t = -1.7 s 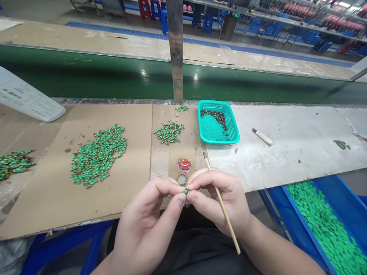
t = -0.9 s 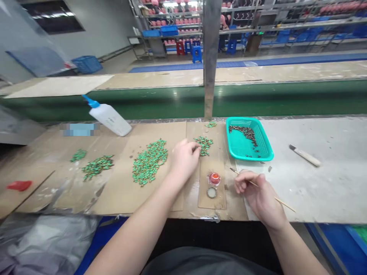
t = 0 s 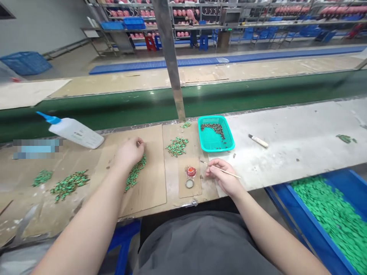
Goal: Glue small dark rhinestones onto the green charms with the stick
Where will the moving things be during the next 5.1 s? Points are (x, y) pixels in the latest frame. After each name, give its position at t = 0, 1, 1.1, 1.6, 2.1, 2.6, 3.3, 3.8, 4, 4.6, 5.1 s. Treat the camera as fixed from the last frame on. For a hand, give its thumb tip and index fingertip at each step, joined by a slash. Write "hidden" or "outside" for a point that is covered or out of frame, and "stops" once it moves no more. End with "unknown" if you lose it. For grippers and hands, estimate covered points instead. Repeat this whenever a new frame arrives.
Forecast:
thin wooden brush: (220, 169) (212, 157) (213, 156) (211, 158) (209, 158) (212, 160) (214, 161) stops
small green charm: hidden (171, 173) (172, 172) (174, 171) (178, 175) (179, 179) (179, 180) (178, 181) stops
left hand: (149, 141)/(144, 138) (174, 171)/(168, 174) (175, 171)/(169, 174) (180, 172)/(173, 173) (179, 173)/(180, 179) (182, 176)/(180, 185) (182, 177)/(179, 187) stops
right hand: (208, 166)/(208, 167) (201, 161)/(204, 165) (200, 161)/(204, 165) (196, 163)/(201, 167) (196, 164)/(199, 167) (192, 171)/(194, 169) (189, 177)/(189, 174) (189, 175)/(190, 172) (189, 174)/(189, 172) (189, 176)/(189, 174) (191, 173)/(191, 173)

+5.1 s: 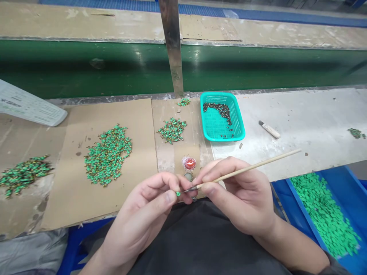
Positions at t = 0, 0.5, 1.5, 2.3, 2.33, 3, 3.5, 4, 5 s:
thin wooden brush: (243, 170) (244, 171) (296, 146) (210, 109) (210, 109) (212, 110) (213, 110) (219, 113) (212, 109)
small green charm: (178, 194) (178, 194) (174, 182) (165, 171) (164, 171) (169, 172) (170, 168) (168, 170) (167, 170)
left hand: (179, 188)/(179, 197) (179, 190)/(178, 199) (175, 180)/(171, 185) (164, 170)/(161, 173) (164, 171)/(160, 173) (172, 172)/(165, 174) (170, 169)/(166, 172) stops
right hand: (201, 187)/(203, 191) (198, 191)/(201, 193) (248, 141)/(244, 143) (200, 116)/(200, 109) (200, 116)/(201, 110) (204, 118)/(204, 111) (204, 117)/(204, 112) (209, 117)/(209, 113) (203, 116)/(203, 109)

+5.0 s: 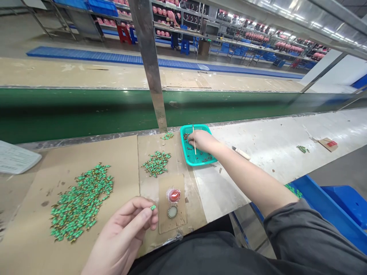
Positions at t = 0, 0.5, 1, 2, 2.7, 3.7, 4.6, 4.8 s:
thin wooden brush: (194, 140) (199, 140) (208, 212) (198, 220) (202, 218) (193, 222) (207, 235) (205, 233)
small green charm: (153, 207) (153, 210) (161, 220) (165, 217) (162, 218) (162, 221) (171, 230) (170, 228)
small dark rhinestone: hidden hidden (175, 214) (165, 215) (167, 215) (164, 222) (174, 230) (173, 229)
left hand: (154, 206)/(151, 211) (153, 209)/(152, 214) (162, 217)/(163, 226) (170, 217)/(164, 228) (167, 217)/(161, 233) (169, 220)/(161, 235) (157, 239)/(167, 239) (156, 239)/(168, 239)
right hand: (187, 147)/(187, 141) (186, 146)/(187, 146) (173, 217)/(175, 215) (173, 216)/(164, 227) (170, 215)/(168, 216) (171, 219)/(159, 234) (170, 234)/(168, 238) (171, 234)/(167, 238)

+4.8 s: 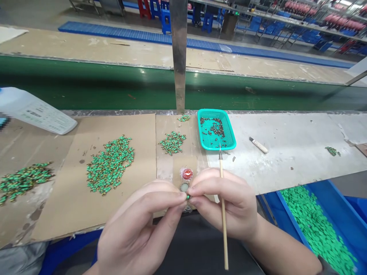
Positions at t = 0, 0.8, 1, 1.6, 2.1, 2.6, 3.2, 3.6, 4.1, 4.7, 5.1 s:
thin wooden brush: (223, 206) (213, 189) (225, 176) (240, 190) (233, 173) (214, 161) (215, 165) (219, 168) (220, 173) (226, 176) (226, 175)
small green charm: (188, 196) (188, 178) hidden hidden hidden hidden hidden hidden hidden hidden hidden
small green charm: hidden hidden hidden hidden hidden (162, 171) (177, 182) (180, 188) (179, 190) (181, 193) (180, 195)
left hand: (172, 203)/(186, 204) (180, 179)/(185, 183) (175, 153)/(175, 156) (131, 134)/(127, 129) (137, 137)/(132, 140) (168, 174)/(159, 173) (181, 179)/(178, 185) (182, 186)/(179, 196) (184, 189)/(180, 198) (186, 191)/(181, 201) (186, 192)/(182, 200)
right hand: (188, 200)/(187, 202) (192, 179)/(189, 181) (204, 166)/(201, 167) (223, 171)/(210, 176) (215, 162)/(207, 167) (201, 163)/(202, 169) (204, 165)/(203, 172) (199, 172)/(200, 179) (196, 181)/(195, 184) (198, 185)/(199, 188) (199, 184)/(201, 188)

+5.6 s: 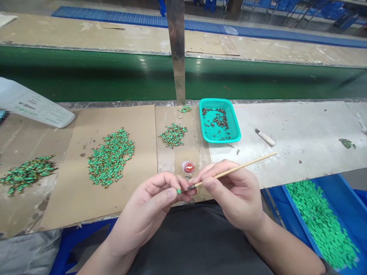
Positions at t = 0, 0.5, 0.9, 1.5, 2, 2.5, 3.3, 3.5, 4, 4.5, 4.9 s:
thin wooden brush: (229, 171) (229, 170) (253, 157) (221, 127) (210, 128) (225, 183) (220, 190) (219, 189) (223, 188) (226, 194) (223, 195)
small green charm: (179, 191) (178, 191) (176, 191) (167, 174) (168, 174) (183, 182) (184, 186) (184, 186) (187, 185) (188, 190) (188, 190)
small dark rhinestone: hidden hidden hidden hidden hidden (191, 179) (187, 185) (186, 184) (190, 185) (191, 190) (191, 191)
left hand: (185, 188)/(181, 196) (182, 188)/(180, 196) (175, 187)/(176, 193) (168, 174)/(166, 177) (170, 173)/(168, 177) (188, 182)/(184, 193) (190, 185)/(184, 194) (188, 183)/(185, 195) (191, 185)/(186, 191) (186, 190)/(184, 193) (181, 191)/(186, 193)
right hand: (201, 180)/(201, 186) (200, 179)/(201, 183) (232, 159)/(226, 162) (210, 128)/(210, 128) (199, 132)/(201, 128) (191, 183)/(195, 189) (188, 187)/(188, 195) (187, 187)/(186, 195) (188, 187)/(190, 189) (189, 192)/(190, 196) (190, 193)/(188, 196)

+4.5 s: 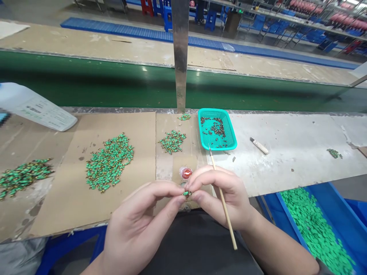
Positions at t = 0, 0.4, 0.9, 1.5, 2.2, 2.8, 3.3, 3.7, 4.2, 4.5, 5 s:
thin wooden brush: (222, 197) (219, 199) (226, 198) (222, 198) (219, 197) (219, 197) (219, 197) (219, 196) (223, 191) (220, 190) (227, 183)
small green charm: (186, 193) (187, 194) (188, 195) (188, 194) (188, 192) (187, 191) (188, 191) (189, 190) (186, 185) (182, 182) hidden
small dark rhinestone: (190, 193) (189, 194) (191, 194) (190, 194) (189, 193) (189, 192) (190, 192) (190, 190) (188, 184) (186, 180) hidden
left hand: (185, 193)/(183, 196) (179, 195)/(185, 197) (182, 195)/(186, 198) (175, 195)/(185, 198) (175, 193)/(185, 195) (175, 194)/(185, 194) (175, 194)/(185, 195) (176, 194)/(185, 194) (193, 187)/(184, 191) (186, 180)/(183, 186) (166, 141)/(162, 143)
right hand: (187, 196)/(189, 199) (188, 196)/(187, 199) (192, 200)/(192, 197) (188, 197)/(189, 199) (188, 194)/(188, 197) (187, 194)/(188, 199) (188, 193)/(189, 196) (188, 193)/(189, 196) (189, 187)/(189, 182) (189, 185)/(189, 182) (200, 174)/(200, 178)

